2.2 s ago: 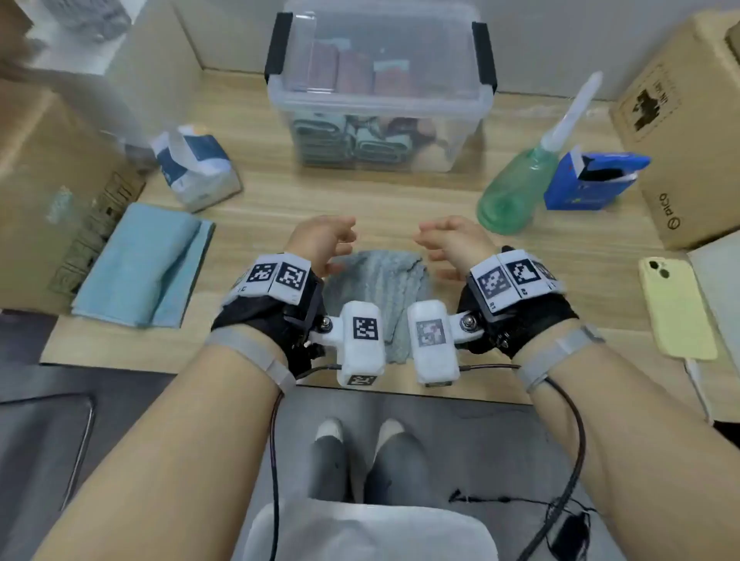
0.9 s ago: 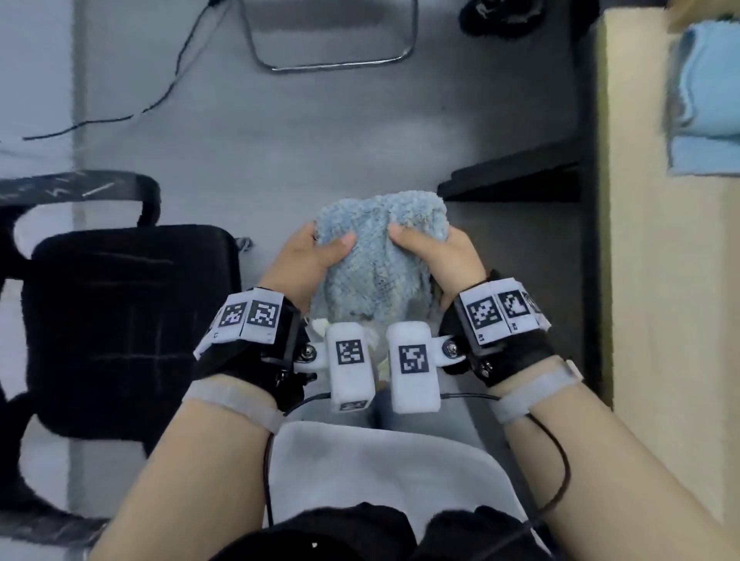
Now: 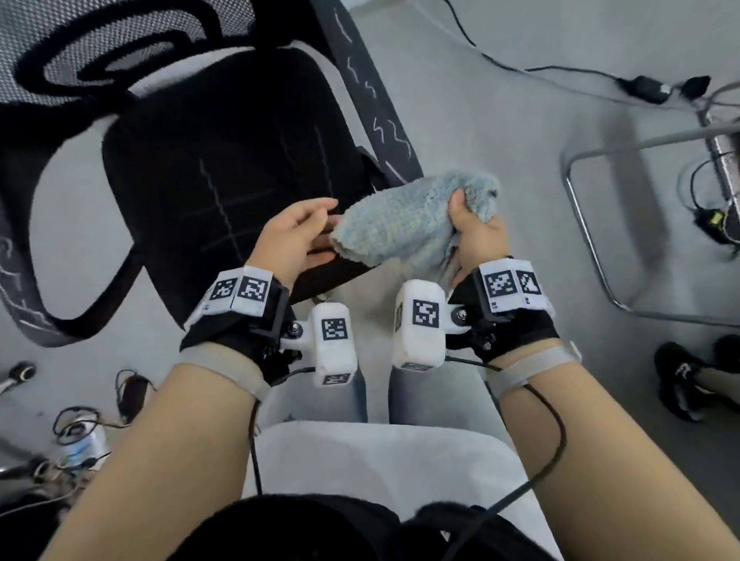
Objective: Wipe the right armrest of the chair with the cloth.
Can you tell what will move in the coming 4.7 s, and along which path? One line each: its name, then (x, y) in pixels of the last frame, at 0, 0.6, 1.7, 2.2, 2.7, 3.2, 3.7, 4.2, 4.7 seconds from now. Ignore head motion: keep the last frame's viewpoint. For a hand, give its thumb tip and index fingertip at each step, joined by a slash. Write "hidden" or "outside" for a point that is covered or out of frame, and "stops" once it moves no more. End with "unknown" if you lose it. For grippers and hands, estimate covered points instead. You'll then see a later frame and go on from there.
light blue knitted cloth: (414, 220) (410, 150) (391, 158) (392, 151) (391, 137) (396, 134) (396, 150) (398, 173) (410, 174)
left hand: (323, 209)/(342, 200) (369, 173)/(392, 175) (376, 195)/(381, 177) (379, 186)/(378, 181) (380, 198)/(376, 200) (379, 209)/(375, 210) (379, 200)/(377, 199) (390, 233)/(389, 229) (392, 203)/(394, 197)
right hand: (446, 192)/(439, 203) (409, 185)/(407, 156) (384, 192)/(379, 170) (384, 178)/(381, 167) (383, 164)/(380, 158) (394, 166)/(390, 163) (395, 183)/(394, 169) (398, 202)/(382, 181) (405, 202)/(396, 181)

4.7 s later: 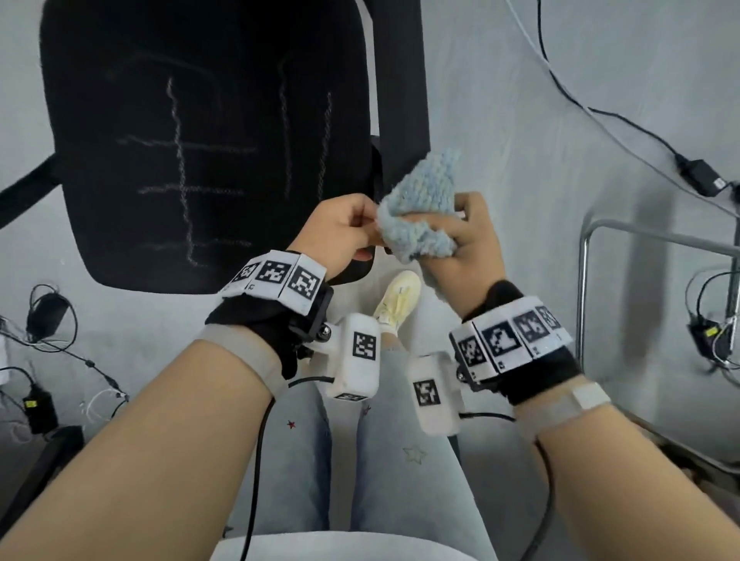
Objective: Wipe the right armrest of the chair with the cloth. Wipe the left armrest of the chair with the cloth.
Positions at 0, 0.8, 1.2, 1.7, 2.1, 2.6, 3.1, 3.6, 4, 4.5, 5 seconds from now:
light blue knitted cloth: (417, 208) (423, 142) (419, 155) (412, 69) (411, 119) (419, 18) (411, 42) (419, 223) (203, 145) outside outside
left hand: (385, 227)/(389, 224) (390, 206)/(400, 201) (390, 224)/(400, 216) (362, 207)/(388, 207) (383, 199)/(379, 183) (386, 180)/(384, 162) (374, 264)/(382, 251) (387, 235)/(395, 223) (145, 191)/(153, 167) outside outside
right hand: (399, 238)/(397, 206) (403, 178)/(407, 164) (400, 192)/(397, 169) (383, 111)/(387, 106) (387, 149)/(390, 140) (398, 63)/(399, 46) (388, 81)/(381, 62) (402, 255)/(396, 227) (192, 180)/(190, 146) outside outside

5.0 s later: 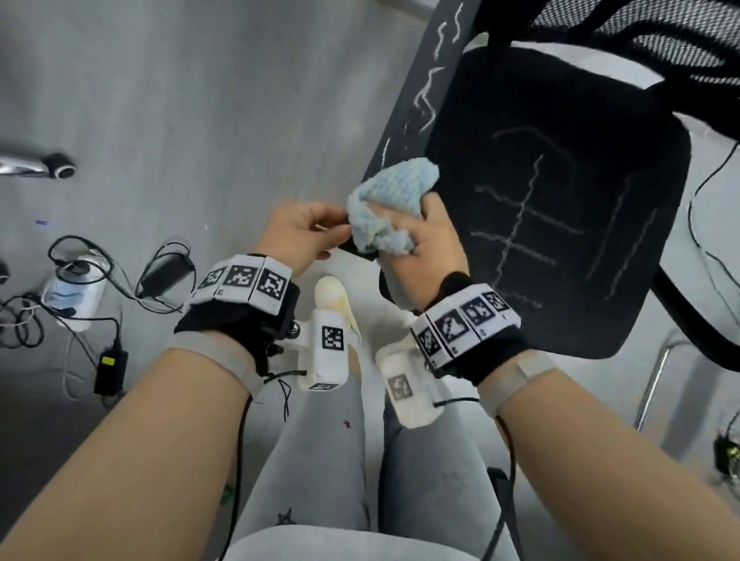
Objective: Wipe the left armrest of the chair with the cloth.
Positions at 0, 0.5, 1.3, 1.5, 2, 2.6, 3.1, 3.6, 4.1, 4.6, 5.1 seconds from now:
light blue knitted cloth: (390, 204) (395, 181) (426, 106) (402, 169) (414, 145) (394, 194) (388, 194) (381, 199) (402, 194) (413, 162) (416, 123)
left hand: (349, 226)/(356, 211) (348, 222)/(348, 217) (348, 228)/(343, 222) (347, 232)/(360, 195) (348, 202)/(369, 183) (346, 200)/(368, 181) (346, 233)/(363, 208) (346, 234)/(366, 220) (372, 203)/(385, 177) (385, 195)/(400, 163) (377, 219)/(406, 196)
right hand: (371, 231)/(361, 204) (380, 208)/(374, 174) (406, 131)/(416, 133) (383, 192)/(395, 174) (388, 166)/(392, 159) (376, 226)/(368, 185) (375, 218)/(369, 187) (369, 224)/(360, 205) (389, 213)/(389, 199) (396, 181)/(397, 166) (398, 141)/(404, 129)

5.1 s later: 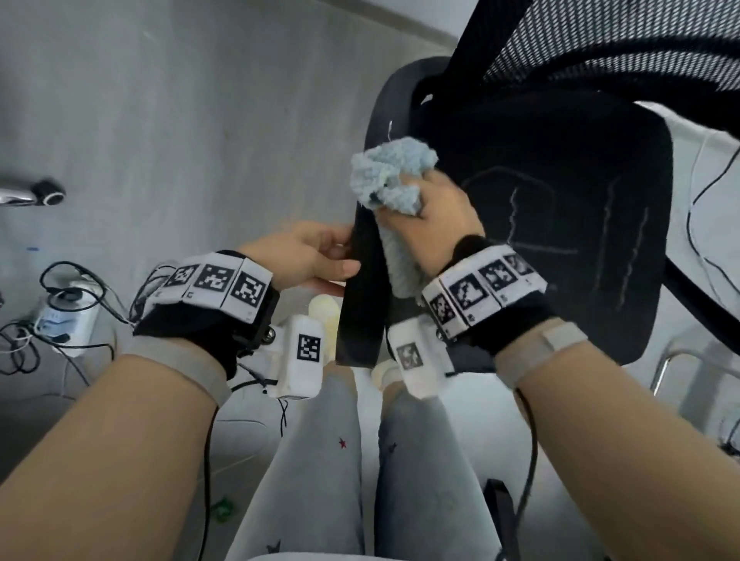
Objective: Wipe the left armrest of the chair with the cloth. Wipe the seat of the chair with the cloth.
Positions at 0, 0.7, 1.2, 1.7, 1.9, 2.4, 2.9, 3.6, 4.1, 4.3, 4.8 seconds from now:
light blue knitted cloth: (392, 177) (406, 89) (405, 101) (407, 124) (387, 217) (386, 206) (376, 237) (393, 291) (540, 322) (541, 305) (500, 300)
left hand: (355, 273)/(385, 250) (358, 252)/(379, 220) (358, 262)/(381, 240) (349, 253)/(373, 253) (350, 247)/(370, 259) (344, 213)/(364, 243) (360, 185)/(379, 225) (351, 204)/(340, 169) (465, 289)/(478, 259) (411, 310)/(394, 275) (406, 321)/(393, 266)
right hand: (373, 198)/(381, 180) (385, 104)/(396, 112) (386, 117)/(399, 119) (390, 146)/(395, 143) (373, 242)/(370, 209) (370, 227)/(369, 204) (356, 265)/(350, 227) (380, 329)/(375, 278) (524, 340)/(522, 319) (527, 321)/(530, 309) (496, 316)/(472, 295)

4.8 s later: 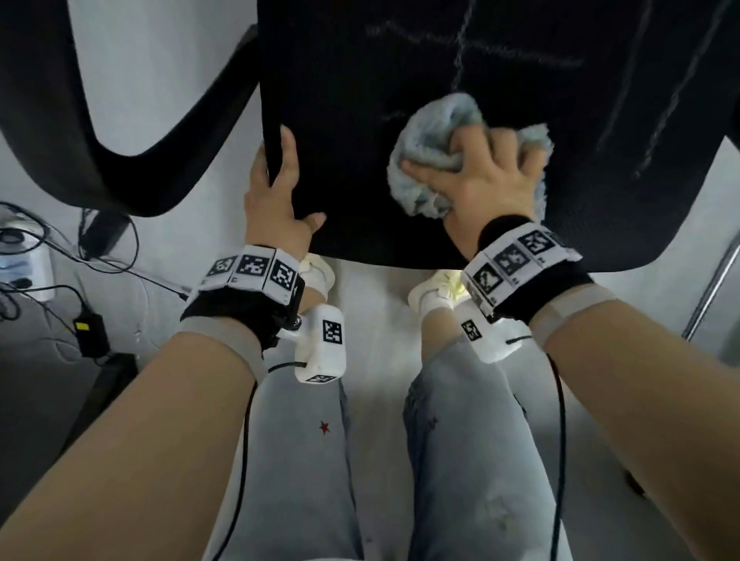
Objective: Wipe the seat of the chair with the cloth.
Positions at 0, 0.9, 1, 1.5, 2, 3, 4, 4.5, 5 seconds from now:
light blue knitted cloth: (451, 156) (539, 156) (488, 191) (486, 225) (521, 171) (558, 62) (499, 135) (491, 73) (480, 101)
left hand: (319, 211)/(279, 123) (315, 212)/(283, 123) (311, 213)/(283, 121) (370, 215)/(327, 129) (362, 218)/(324, 129) (358, 222)/(326, 129) (405, 206)/(327, 64) (425, 193)/(327, 65) (413, 199)/(325, 66)
right hand: (448, 186)/(404, 155) (521, 185)/(493, 136) (460, 230)/(428, 188) (463, 266)/(418, 239) (498, 212)/(459, 168) (539, 97)/(541, 33) (457, 161)/(471, 97) (475, 75)/(477, 41) (467, 106)/(465, 64)

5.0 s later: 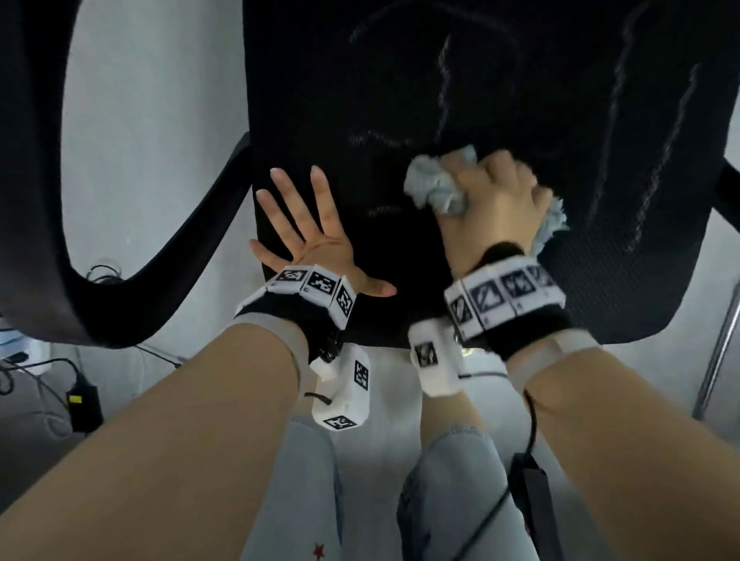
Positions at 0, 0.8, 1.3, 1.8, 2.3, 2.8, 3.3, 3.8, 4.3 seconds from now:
light blue knitted cloth: (462, 191) (462, 140) (425, 204) (415, 235) (428, 185) (412, 185) (404, 135) (456, 148) (445, 142)
left hand: (405, 281)/(313, 166) (407, 277)/(311, 167) (405, 278)/(315, 167) (410, 268)/(320, 164) (415, 274)/(326, 171) (410, 277)/(324, 170) (382, 263)/(320, 171) (419, 209)/(300, 119) (422, 173)/(302, 110)
right hand: (450, 196)/(445, 158) (449, 156)/(445, 128) (409, 214)/(397, 189) (383, 254)/(384, 242) (405, 182)/(398, 164) (387, 185)/(375, 161) (381, 124)/(372, 107) (435, 140)/(425, 120) (428, 137)/(413, 111)

